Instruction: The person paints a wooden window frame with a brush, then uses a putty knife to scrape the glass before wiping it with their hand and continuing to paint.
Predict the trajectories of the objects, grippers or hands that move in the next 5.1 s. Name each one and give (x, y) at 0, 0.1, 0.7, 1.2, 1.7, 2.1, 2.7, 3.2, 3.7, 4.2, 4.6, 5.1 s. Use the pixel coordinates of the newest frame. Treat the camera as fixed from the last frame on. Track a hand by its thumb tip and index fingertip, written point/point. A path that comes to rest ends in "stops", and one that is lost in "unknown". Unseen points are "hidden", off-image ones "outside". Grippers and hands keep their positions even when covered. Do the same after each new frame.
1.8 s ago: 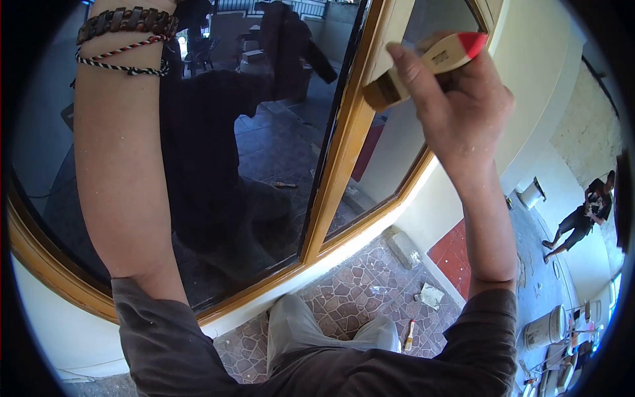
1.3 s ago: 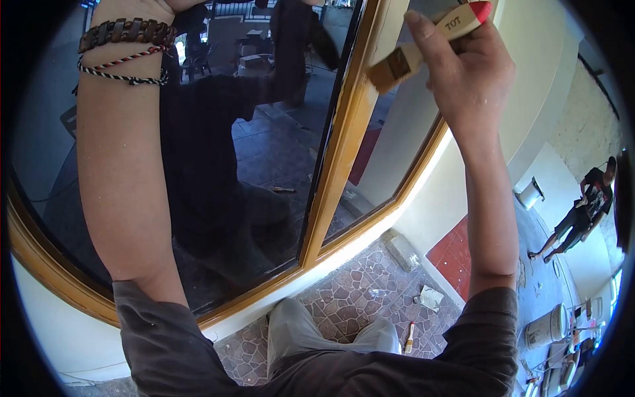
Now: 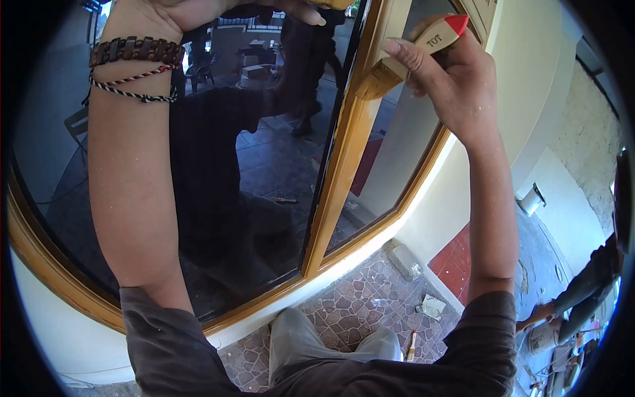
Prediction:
wooden paintbrush with red tip: (412, 56) (416, 41) (457, 20) (390, 87) (417, 48) (388, 116) (389, 128) (396, 144) (388, 227) (390, 255) (418, 206) (388, 140)
plastic cup of ochre paint: (332, 3) outside outside outside outside outside outside outside outside outside outside outside
right hand: (396, 54)/(414, 37) (402, 37)/(420, 22) (446, 16)/(458, 12) (388, 121)/(396, 114) (411, 67)/(426, 68) (384, 146)/(395, 137) (391, 147)/(398, 147) (393, 157)/(404, 159) (398, 241)/(408, 237) (401, 259)/(399, 255) (425, 214)/(430, 211) (384, 147)/(399, 164)

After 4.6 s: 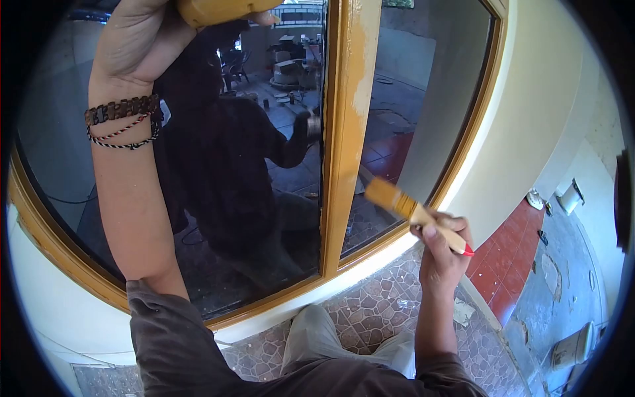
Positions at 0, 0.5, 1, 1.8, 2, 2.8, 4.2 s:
wooden paintbrush with red tip: (420, 215) (374, 143) (376, 149) (379, 206) (393, 182) (394, 224) (411, 169)
plastic cup of ochre paint: (226, 9) (231, 1) outside outside outside outside outside
right hand: (426, 225)/(434, 221) (369, 152)/(389, 169) (369, 160)/(387, 169) (372, 212)/(389, 218) (385, 195)/(402, 203) (390, 229)/(404, 234) (408, 160)/(414, 165)

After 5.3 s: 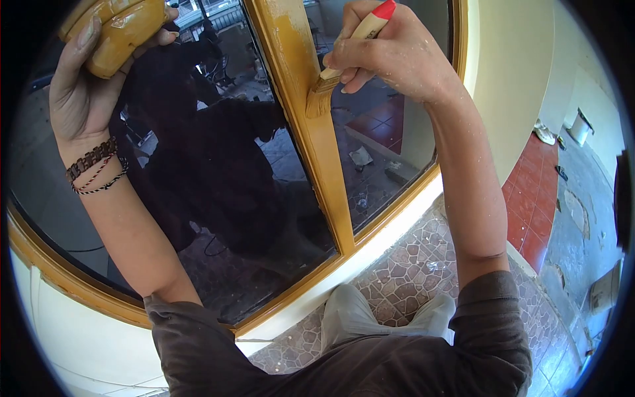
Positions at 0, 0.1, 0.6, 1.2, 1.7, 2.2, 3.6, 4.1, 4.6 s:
wooden paintbrush with red tip: (344, 59) (341, 52) (321, 24) (340, 35) outside outside (462, 78) (452, 70) (460, 13)
plastic cup of ochre paint: (119, 30) (118, 30) (116, 47) (121, 37) (102, 38) (104, 29) (116, 20) stops
left hand: (89, 36)/outside (89, 35)/outside (76, 35)/outside (80, 41)/outside (81, 29)/outside (80, 38)/outside (99, 28)/outside stops
right hand: (330, 51)/(350, 49) (330, 45)/(348, 43) (326, 3)/(339, 2) (325, 28)/(347, 28) outside outside (479, 91)/(479, 85) (480, 92)/(464, 67) (500, 54)/(481, 18)

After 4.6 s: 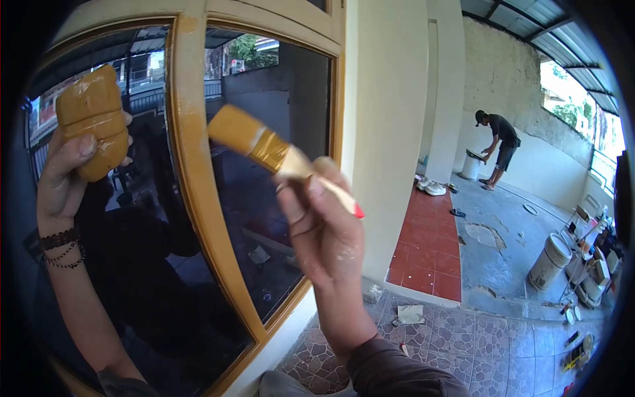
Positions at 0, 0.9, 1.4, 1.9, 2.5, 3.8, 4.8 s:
wooden paintbrush with red tip: (293, 164) (217, 154) (233, 195) (223, 187) (264, 227) (224, 153) (230, 188)
plastic cup of ochre paint: (94, 123) (86, 128) (90, 124) (90, 124) (95, 126) (91, 126) (91, 144)
left hand: (88, 138)/(112, 97) (81, 136)/(109, 97) (84, 135)/(111, 95) (83, 133)/(110, 93) (87, 132)/(117, 97) (81, 133)/(112, 92) (86, 136)/(110, 83)
right hand: (313, 185)/(309, 160) (214, 159)/(224, 155) (235, 196)/(244, 198) (221, 194)/(231, 194) (265, 220)/(267, 222) (224, 141)/(231, 139) (226, 182)/(231, 180)

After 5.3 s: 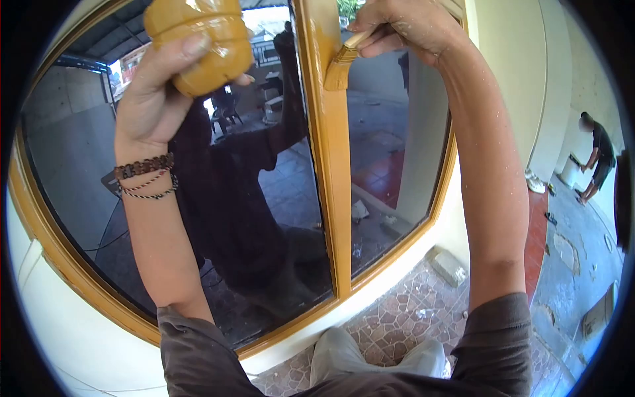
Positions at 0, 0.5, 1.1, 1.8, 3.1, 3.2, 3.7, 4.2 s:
wooden paintbrush with red tip: (357, 41) outside (508, 106) (433, 347) (406, 333) (403, 335) (410, 330) (401, 324)
plastic cup of ochre paint: (201, 42) (198, 37) (287, 120) (386, 331) (381, 332) (381, 331) (374, 322) (370, 317)
left hand: (193, 38)/(225, 9) (201, 43)/(225, 16) (328, 184)/(323, 86) (400, 350)/(387, 310) (395, 346)/(378, 312) (396, 347)/(379, 313) (392, 339)/(375, 305) (386, 330)/(364, 301)
right hand: (364, 22)/(365, 21) outside (536, 115)/(539, 89) (433, 348)/(443, 333) (399, 341)/(398, 335) (399, 338)/(398, 334) (398, 338)/(409, 325) (388, 330)/(408, 323)

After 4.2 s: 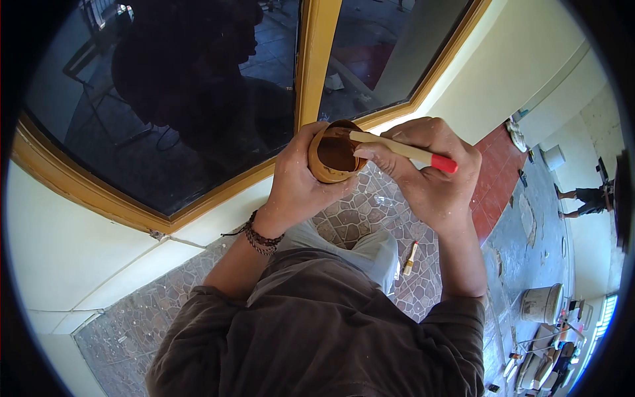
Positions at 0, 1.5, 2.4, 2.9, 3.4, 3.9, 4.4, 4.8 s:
wooden paintbrush with red tip: (387, 146) (439, 26) hidden hidden hidden hidden hidden hidden
plastic cup of ochre paint: (337, 152) (313, 127) (235, 6) (231, 5) (231, 5) (228, 4) (227, 4) (226, 9)
left hand: (355, 177)/(333, 128) (338, 158)/(318, 106) (277, 23)/outside (270, 24)/outside (268, 23)/outside (264, 23)/outside (263, 23)/outside (262, 28)/outside
right hand: (368, 153)/(397, 148) (470, 46)/(469, 38) unknown

